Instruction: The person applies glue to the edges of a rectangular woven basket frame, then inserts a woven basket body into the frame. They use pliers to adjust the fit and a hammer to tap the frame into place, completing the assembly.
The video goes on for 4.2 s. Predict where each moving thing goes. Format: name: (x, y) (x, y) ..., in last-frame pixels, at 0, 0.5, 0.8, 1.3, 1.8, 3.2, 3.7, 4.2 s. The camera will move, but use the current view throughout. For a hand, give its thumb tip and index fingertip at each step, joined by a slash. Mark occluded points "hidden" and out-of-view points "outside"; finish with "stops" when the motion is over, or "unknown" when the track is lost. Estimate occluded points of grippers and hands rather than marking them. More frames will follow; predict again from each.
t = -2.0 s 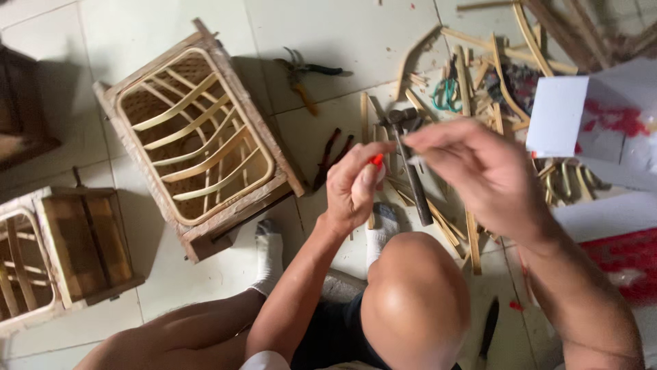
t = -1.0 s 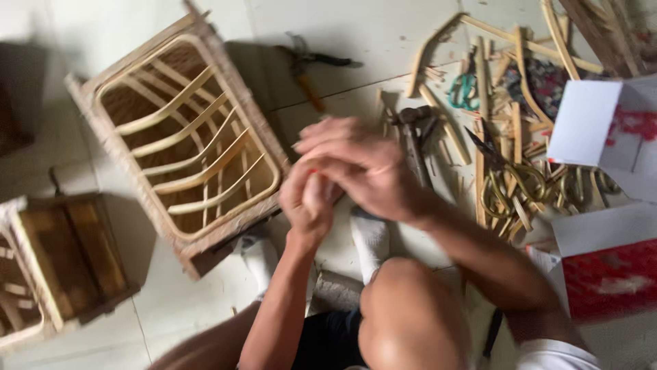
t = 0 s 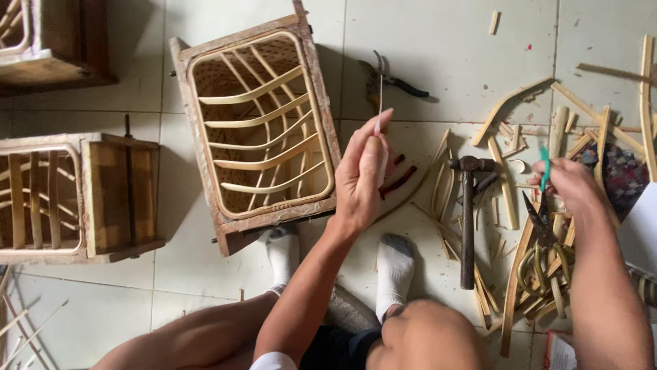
small glue bottle with red nozzle: (378, 159) (314, 175) (281, 208) hidden hidden (226, 171) (204, 185) (204, 188)
green-handled scissors: (545, 166) (306, 290) (183, 323) (196, 297) (484, 196) (504, 193) stops
left hand: (376, 146)/(383, 117) (329, 149)/(290, 115) (288, 175)/(255, 146) (264, 188)/(226, 157) (233, 158)/(223, 125) (250, 237)/(225, 239) (249, 239)/(242, 235) (247, 239)/(239, 235)
right hand: (535, 165)/(535, 167) (374, 184)/(401, 151) (306, 207)/(332, 164) (293, 214)/(300, 189) (483, 164)/(507, 152) (220, 165)/(213, 164) (198, 178)/(195, 177) (203, 176)/(195, 178)

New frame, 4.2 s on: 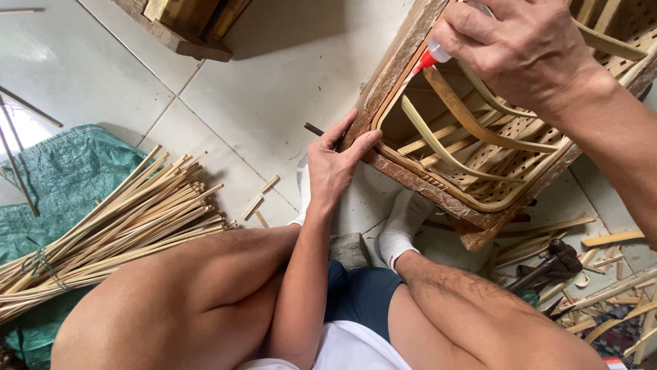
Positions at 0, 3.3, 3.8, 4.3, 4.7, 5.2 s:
small glue bottle with red nozzle: (439, 49) hidden hidden hidden (495, 223) (468, 205)
left hand: (375, 136)/(356, 109) (361, 122)/(352, 108) (361, 121)/(352, 108) (366, 126)/(354, 111) (375, 141)/(357, 107) (373, 147)/(354, 112)

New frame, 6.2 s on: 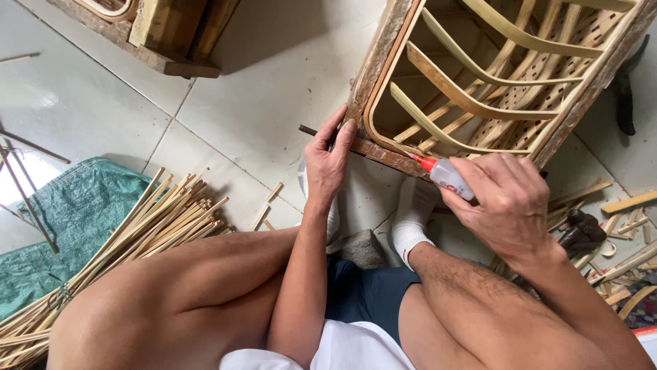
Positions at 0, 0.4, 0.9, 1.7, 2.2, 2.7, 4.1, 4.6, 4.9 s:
small glue bottle with red nozzle: (448, 176) (446, 174) (526, 203) (541, 204) (546, 210) (541, 222) (547, 177) (580, 141) (578, 144)
left hand: (351, 125)/(345, 106) (349, 125)/(344, 107) (340, 157)/(321, 163) (421, 173)/(418, 181) (440, 181)/(439, 187) (441, 184)/(442, 187) (446, 188)/(443, 188) stops
right hand: (444, 188)/(455, 160) (450, 186)/(459, 160) (518, 214)/(538, 188) (533, 216)/(551, 190) (544, 223)/(557, 194) (539, 232)/(532, 220) (553, 175)/(531, 183) (598, 132)/(566, 138) (596, 135)/(566, 140)

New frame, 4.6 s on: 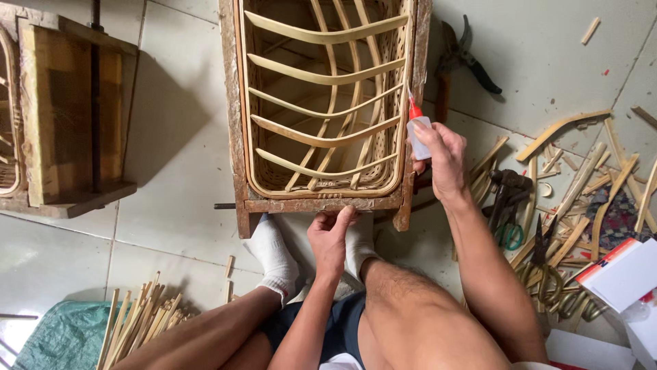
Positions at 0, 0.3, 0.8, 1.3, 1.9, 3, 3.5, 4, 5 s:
small glue bottle with red nozzle: (419, 135) (419, 138) (422, 84) (424, 46) outside (422, 167) (415, 161) (417, 200) (424, 93)
right hand: (423, 125)/(412, 134) (422, 128)/(414, 136) (422, 73)/(414, 91) (425, 31)/(418, 56) (427, 5)/(442, 5) (427, 160)/(417, 160) (418, 156)/(411, 167) (420, 198)/(412, 205) (426, 85)/(417, 100)

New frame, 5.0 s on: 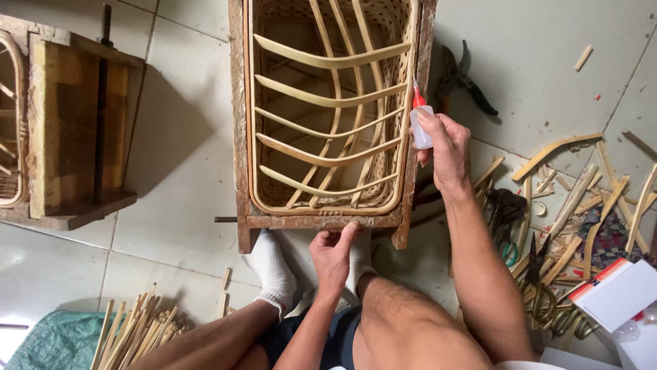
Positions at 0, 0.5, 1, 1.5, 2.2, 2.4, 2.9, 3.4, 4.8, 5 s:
small glue bottle with red nozzle: (422, 123) (424, 88) (429, 67) (426, 103) (254, 56) (229, 35) hidden hidden (307, 221) (307, 223)
left hand: (352, 227)/(353, 229) (351, 222)/(351, 223) (352, 219)/(351, 222) (351, 221)/(350, 223) (270, 215)/(285, 227) (268, 215)/(283, 225) (273, 212)/(285, 220) (273, 212)/(284, 217) (283, 218)/(288, 222) (280, 219)/(288, 222)
right hand: (425, 117)/(414, 129) (427, 80)/(417, 95) (432, 58)/(421, 69) (427, 93)/(416, 98) (263, 40)/(257, 35) (237, 9)/(230, 16) unknown

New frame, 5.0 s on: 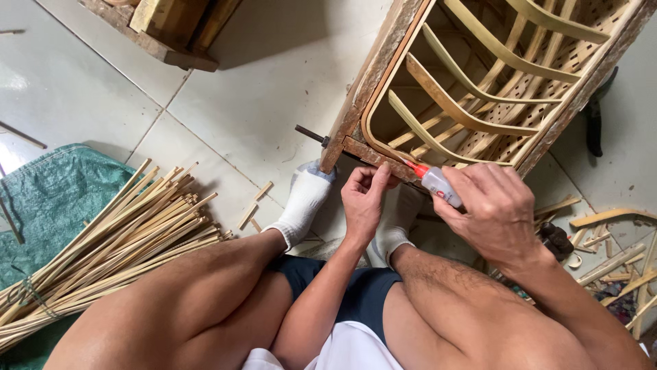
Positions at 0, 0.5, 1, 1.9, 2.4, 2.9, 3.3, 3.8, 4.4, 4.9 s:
small glue bottle with red nozzle: (438, 185) (438, 183) (516, 223) (545, 176) (415, 69) (392, 67) outside outside outside outside
left hand: (385, 168)/(386, 175) (381, 166)/(386, 175) (434, 190)/(431, 197) (341, 199)/(345, 192) (276, 288)/(280, 279) (270, 159)/(264, 138) (348, 154)/(336, 95) (342, 148)/(340, 97) (341, 159)/(342, 109) (341, 158)/(342, 105)
right hand: (438, 193)/(447, 169) (443, 197)/(453, 173) (510, 232)/(528, 209) (536, 186)/(557, 158) (421, 64)/(416, 42) (407, 53)/(394, 41) outside outside outside outside

